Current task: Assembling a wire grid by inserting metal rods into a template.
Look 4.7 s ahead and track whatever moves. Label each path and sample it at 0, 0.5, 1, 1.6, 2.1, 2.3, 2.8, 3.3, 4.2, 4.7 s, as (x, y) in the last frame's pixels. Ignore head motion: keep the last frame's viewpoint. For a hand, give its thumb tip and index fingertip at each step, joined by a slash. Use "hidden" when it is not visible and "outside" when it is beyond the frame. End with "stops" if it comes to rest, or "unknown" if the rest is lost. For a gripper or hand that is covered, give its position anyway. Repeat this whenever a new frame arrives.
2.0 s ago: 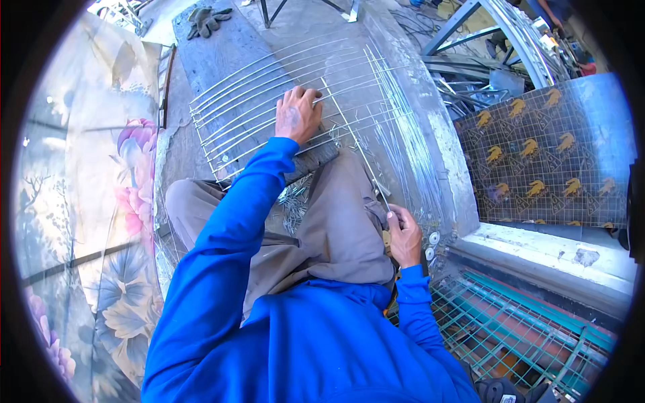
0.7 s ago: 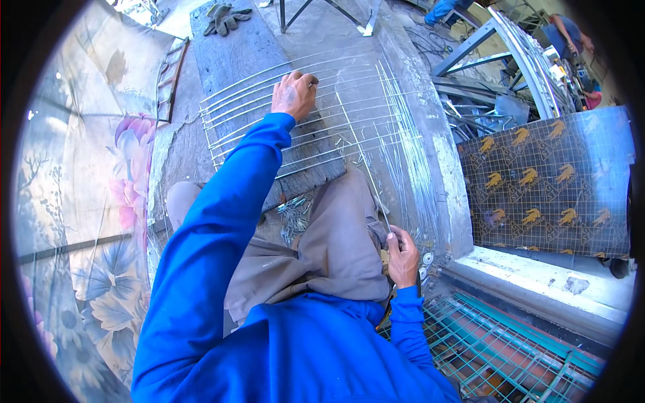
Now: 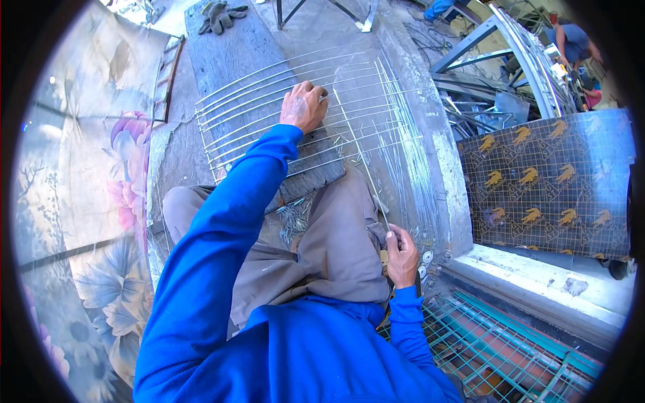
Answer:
long straight metal rod: (364, 159) (363, 156) (363, 156) (361, 156) (361, 157) (362, 157) (362, 156) (362, 155) (360, 149) (361, 145)
left hand: (326, 102)/(324, 95) (325, 90)/(322, 84) (323, 88)/(321, 86) (350, 141)/(348, 134) (348, 140)/(346, 129) (343, 135)/(341, 118) (346, 134)/(345, 114) (345, 127)/(339, 109) (345, 129)/(343, 123) (347, 120)/(343, 112)
right hand: (391, 235)/(390, 228) (391, 231)/(390, 225) (390, 231)/(389, 225) (388, 229)/(387, 223) (387, 229)/(387, 223) (387, 229)/(386, 223) (388, 229)/(387, 223) (387, 229)/(387, 223) (388, 221)/(387, 216) (388, 218)/(389, 212)

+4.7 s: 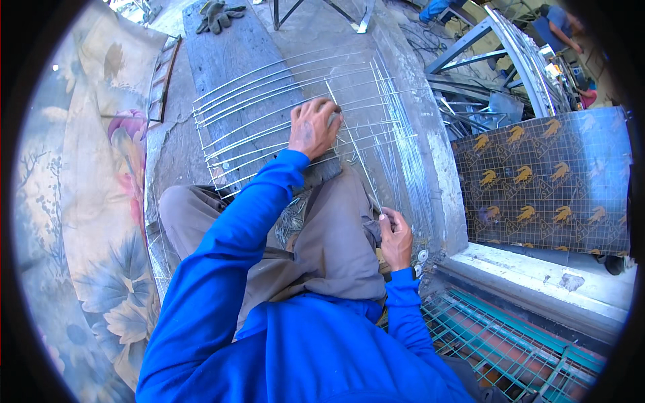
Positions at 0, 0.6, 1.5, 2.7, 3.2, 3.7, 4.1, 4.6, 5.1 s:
long straight metal rod: (355, 144) (352, 143) (350, 138) (348, 134) (345, 131) (344, 126) (344, 126) (342, 122) (339, 118)
left hand: (341, 119)/(337, 111) (322, 92)/(317, 87) (318, 87)/(317, 82) (309, 71)/(307, 70) (312, 77)/(308, 75) (314, 76)/(311, 74) (313, 73)/(310, 71) (309, 67)/(306, 64) (300, 59)/(299, 55)
right hand: (383, 216)/(383, 210) (381, 216)/(380, 210) (379, 211)/(380, 204) (379, 207)/(380, 201) (372, 200)/(372, 195) (373, 196)/(373, 191) (372, 197)/(373, 192) (370, 192)/(370, 187) (369, 188)/(371, 182)

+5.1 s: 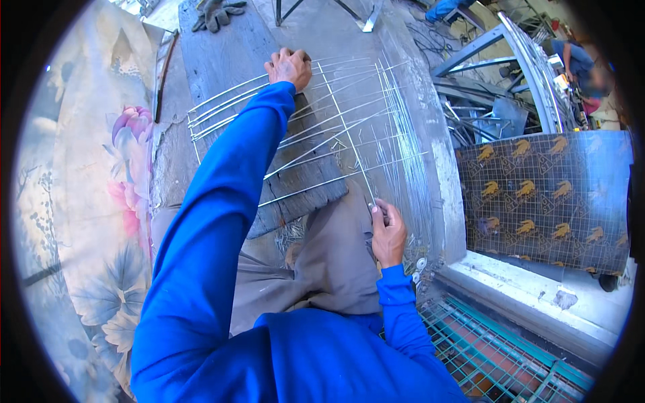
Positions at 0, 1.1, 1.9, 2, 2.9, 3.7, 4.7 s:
left hand: (307, 64)/(305, 60) (325, 144)/(324, 134) (339, 176)/(342, 167) (339, 180)/(342, 166) (296, 156)/(296, 146) (298, 140)/(300, 134) (275, 179)/(271, 163)

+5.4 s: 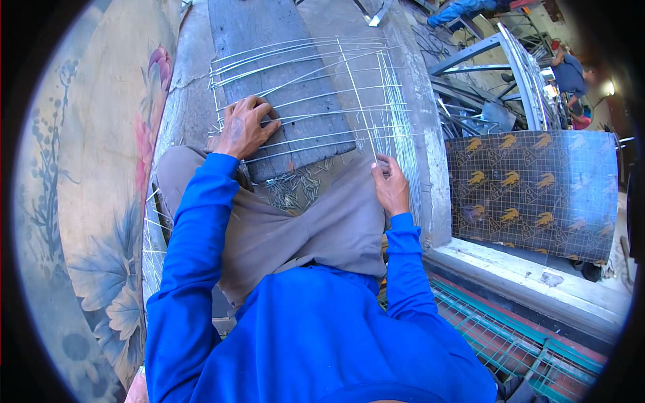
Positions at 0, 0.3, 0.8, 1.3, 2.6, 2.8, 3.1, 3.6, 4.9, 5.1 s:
long straight metal rod: (359, 99) (359, 97) (354, 93) (323, 96) (256, 130) (256, 132) (256, 134) (259, 139) stops
left hand: (276, 124)/(270, 115) (275, 122)/(269, 111) (220, 103)/(217, 97) (221, 106)/(220, 97) (226, 103)/(223, 95) (226, 105)/(219, 95) (228, 103)/(216, 96) (280, 174)/(247, 164) (276, 165)/(265, 171) (274, 166)/(264, 171)
right hand: (376, 166)/(380, 158) (373, 159)/(377, 152) (371, 157)/(372, 146) (350, 156)/(349, 146) (273, 171)/(274, 165) (271, 174)/(274, 165) (270, 174)/(278, 161) (305, 124)/(304, 116) (303, 94)/(300, 83) (308, 98)/(308, 92)

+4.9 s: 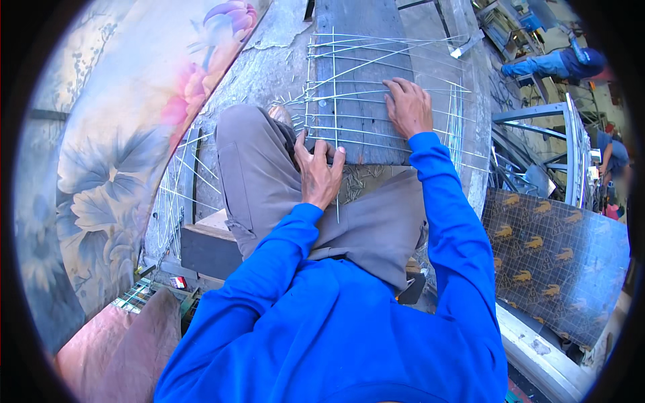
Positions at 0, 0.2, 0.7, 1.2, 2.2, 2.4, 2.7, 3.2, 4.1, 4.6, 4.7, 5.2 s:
right hand: (386, 95)/(387, 84) (388, 101)/(390, 95) (392, 105)/(393, 100) (387, 69)/(385, 63) (384, 92)/(388, 90) (360, 90)/(363, 85) (352, 93)/(356, 89) (379, 48)/(378, 44) (383, 72)/(381, 69) (383, 74)/(383, 71) (381, 76)/(382, 72) (366, 66)/(366, 59)

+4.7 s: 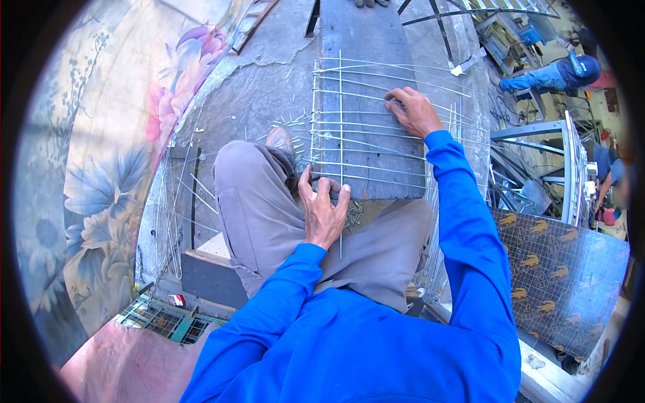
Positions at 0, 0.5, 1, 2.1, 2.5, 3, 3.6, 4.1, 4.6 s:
left hand: (346, 190)/(334, 189) (346, 189)/(333, 184) (346, 188)/(331, 180) (345, 185)/(329, 178) (346, 186)/(331, 178) (324, 132)/(304, 125) (310, 69)/(309, 76) stops
right hand: (388, 105)/(388, 99) (373, 94)/(373, 86) (385, 71)/(384, 62) (393, 75)/(393, 68) (392, 89)/(394, 85) (379, 75)/(382, 74) (373, 77)/(379, 77) stops

